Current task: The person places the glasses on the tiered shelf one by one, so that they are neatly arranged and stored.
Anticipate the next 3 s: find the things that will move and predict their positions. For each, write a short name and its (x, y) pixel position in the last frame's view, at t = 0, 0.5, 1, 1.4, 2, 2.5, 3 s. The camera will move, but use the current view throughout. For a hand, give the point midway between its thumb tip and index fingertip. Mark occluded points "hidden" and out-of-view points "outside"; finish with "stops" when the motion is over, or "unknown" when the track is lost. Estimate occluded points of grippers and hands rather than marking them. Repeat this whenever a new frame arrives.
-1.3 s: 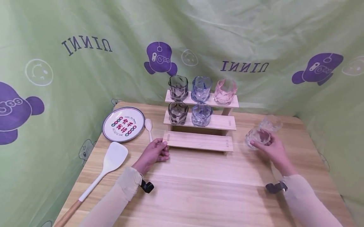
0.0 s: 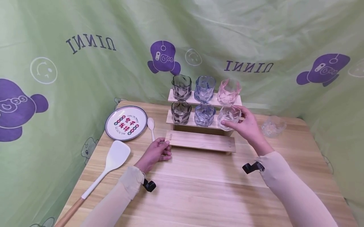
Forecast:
clear textured glass: (273, 127) (273, 127) (273, 127) (274, 127) (272, 130) (265, 136) (245, 138)
right hand: (228, 114) (236, 113) (282, 112) (276, 123) (273, 126) (267, 133) (245, 137)

